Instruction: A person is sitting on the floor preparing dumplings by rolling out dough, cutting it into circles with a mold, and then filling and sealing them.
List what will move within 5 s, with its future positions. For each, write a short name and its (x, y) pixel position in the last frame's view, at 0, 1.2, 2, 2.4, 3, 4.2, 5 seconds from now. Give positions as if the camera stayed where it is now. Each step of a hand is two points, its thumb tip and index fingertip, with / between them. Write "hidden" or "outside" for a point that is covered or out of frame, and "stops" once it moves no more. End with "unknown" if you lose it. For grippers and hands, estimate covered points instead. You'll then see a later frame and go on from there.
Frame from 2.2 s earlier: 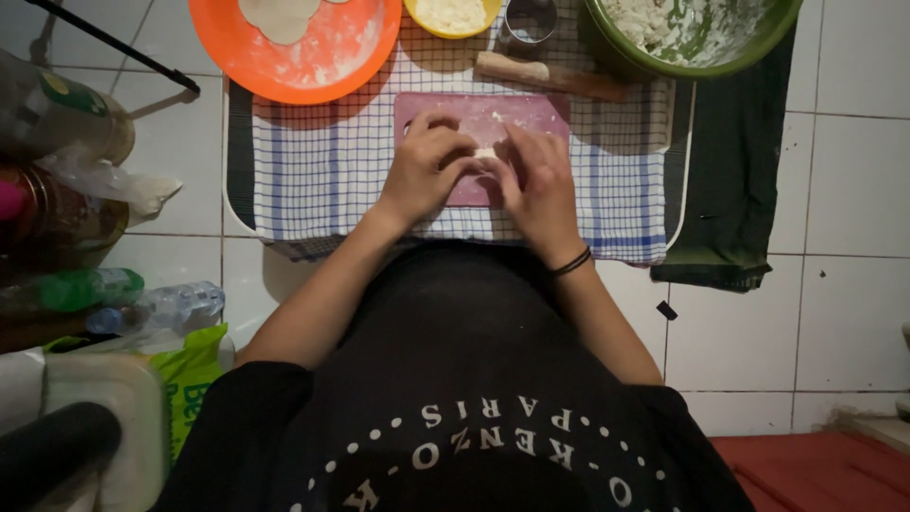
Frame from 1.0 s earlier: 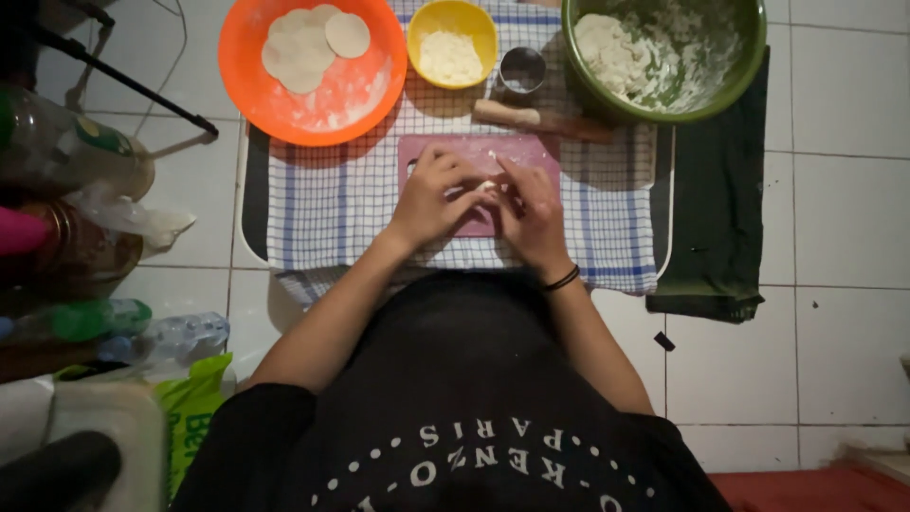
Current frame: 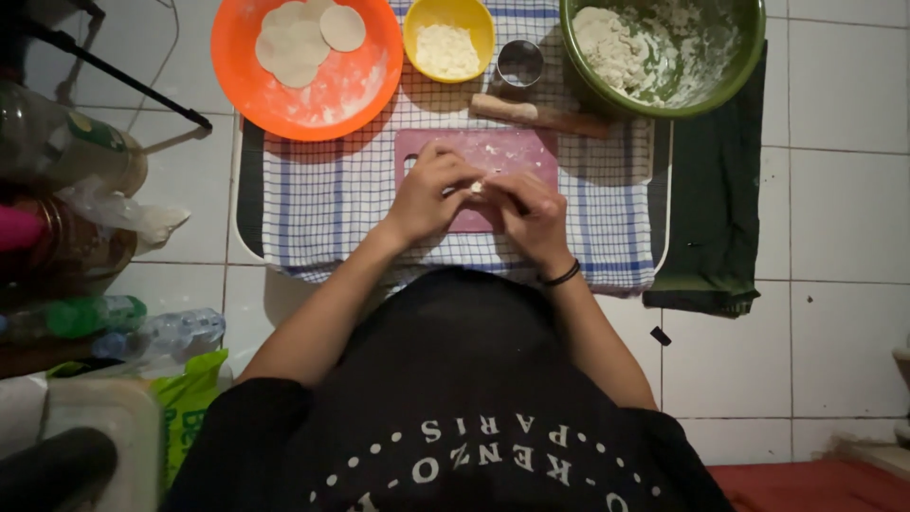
small piece of white dough: (476, 186) (479, 179) (481, 183) (479, 173) (478, 155) hidden (494, 174)
left hand: (475, 194)/(483, 178) (483, 187)/(487, 175) (481, 190)/(474, 192) (484, 189)/(476, 188) (475, 159)/(474, 150) (501, 162)/(499, 155) (499, 165)/(494, 153)
right hand: (494, 188)/(484, 184) (487, 184)/(485, 178) (487, 183)/(487, 185) (487, 187)/(489, 181) (512, 169)/(511, 156) (524, 170)/(523, 151) (485, 190)/(504, 157)

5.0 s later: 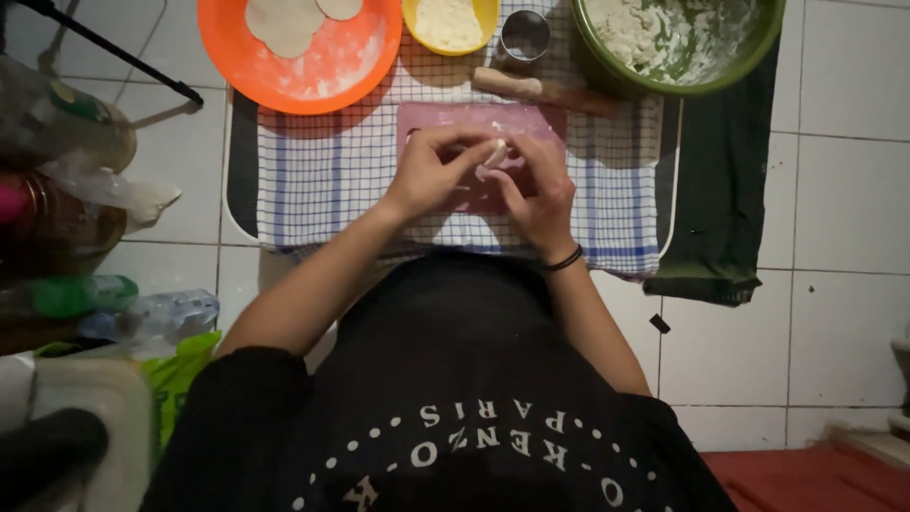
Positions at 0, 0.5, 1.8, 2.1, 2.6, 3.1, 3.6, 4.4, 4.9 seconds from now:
small piece of white dough: (496, 154) (490, 158) (526, 153) (526, 156) (548, 127) (544, 136) (547, 137) stops
left hand: (501, 145)/(497, 133) (482, 148)/(492, 143) (474, 151)/(478, 127) (469, 146)/(477, 130) (471, 149)/(476, 134) (470, 150)/(476, 136) stops
right hand: (486, 171)/(507, 136) (492, 166)/(491, 142) (524, 154)/(512, 146) (522, 152)/(509, 163) (560, 135)/(560, 100) (545, 143)/(549, 117) (550, 138)/(546, 118) (568, 134)/(542, 139) (557, 138)/(550, 116)

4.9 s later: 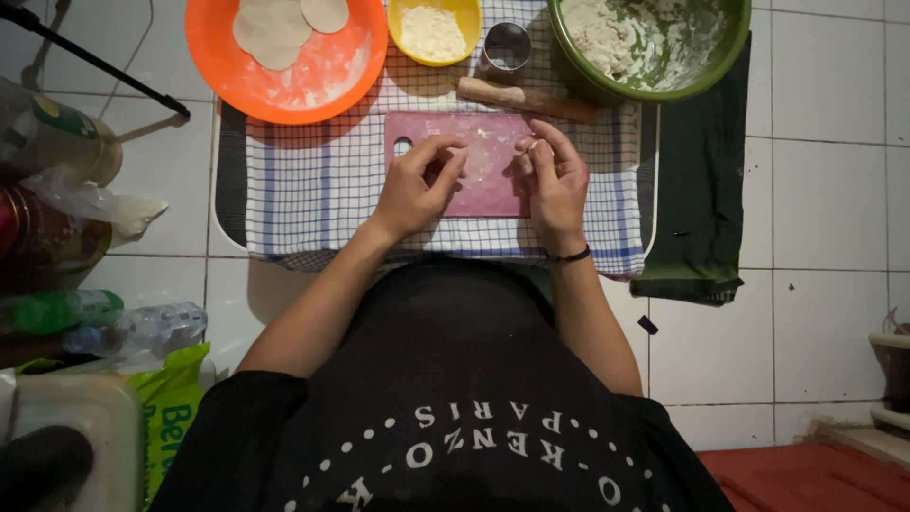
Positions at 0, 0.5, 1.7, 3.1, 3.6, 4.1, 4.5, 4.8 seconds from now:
small piece of white dough: (537, 146) (540, 145) hidden (502, 138) (500, 143) (513, 141) (500, 140) (494, 144)
left hand: (463, 160)/(468, 148) (463, 160)/(468, 147) (456, 149)/(454, 147) (460, 153)/(459, 149) (475, 167)/(472, 156) (494, 168)/(481, 167) (489, 145)/(494, 144) (477, 136)/(480, 133)
right hand: (543, 143)/(535, 122) (542, 141)/(533, 121) (480, 179)/(472, 170) (518, 132)/(505, 115) (496, 148)/(510, 124) (517, 149)/(519, 126) (504, 154)/(499, 130) (509, 148)/(502, 129)

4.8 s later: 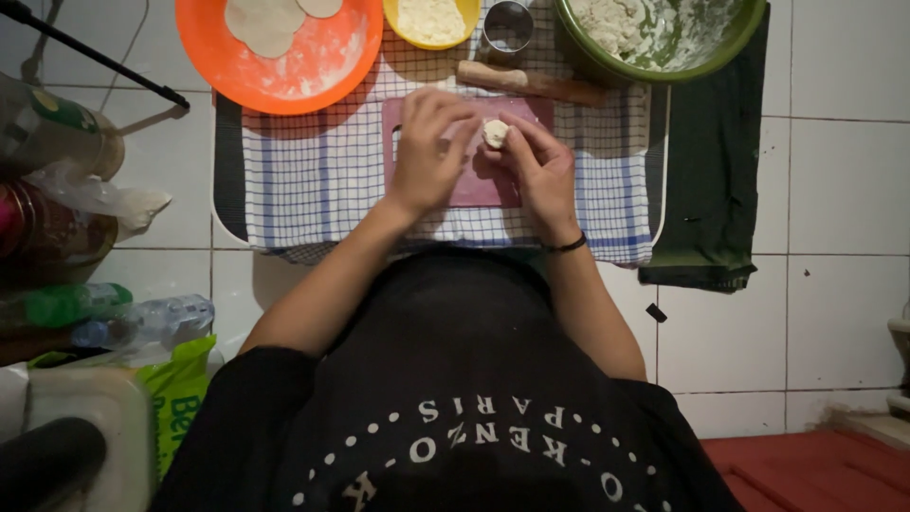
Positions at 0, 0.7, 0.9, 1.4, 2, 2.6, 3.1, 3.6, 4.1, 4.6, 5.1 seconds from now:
small piece of white dough: (495, 132) (503, 143) (501, 134) (493, 143) (501, 145) (500, 149) (504, 150) (505, 144) stops
left hand: (477, 124)/(480, 120) (454, 139)/(456, 134) (453, 140)/(455, 135) (482, 144)/(486, 134) (478, 143)/(481, 139) stops
right hand: (511, 135)/(503, 116) (503, 144)/(508, 122) (504, 139)/(509, 114) (485, 149)/(498, 117) (501, 140)/(497, 129) (510, 134)/(500, 131) (504, 138)/(499, 130) (507, 136)/(503, 116) (505, 136)/(502, 122) (486, 153)/(500, 114) (494, 147)/(499, 125)

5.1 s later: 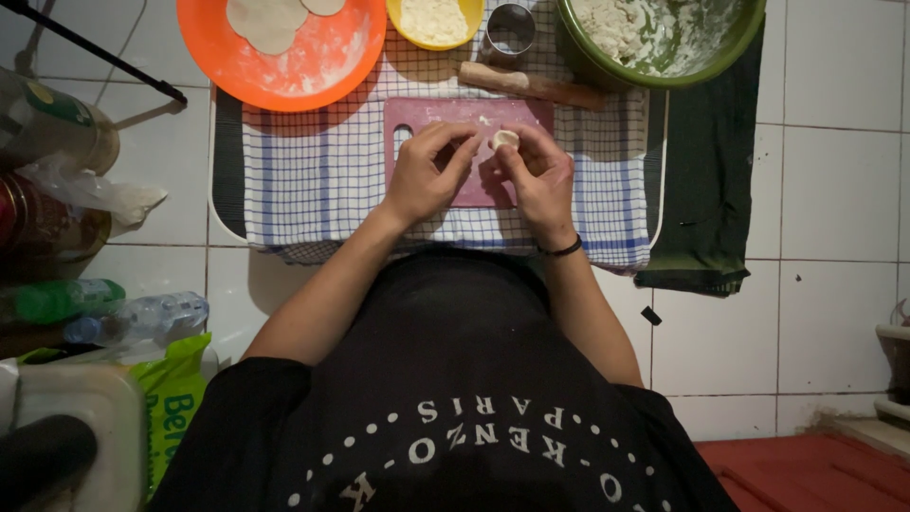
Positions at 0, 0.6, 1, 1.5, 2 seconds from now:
right hand: (499, 147)/(503, 125) (492, 155)/(493, 143) (527, 128)/(511, 116) (486, 154)/(512, 122) (498, 146)/(500, 126)

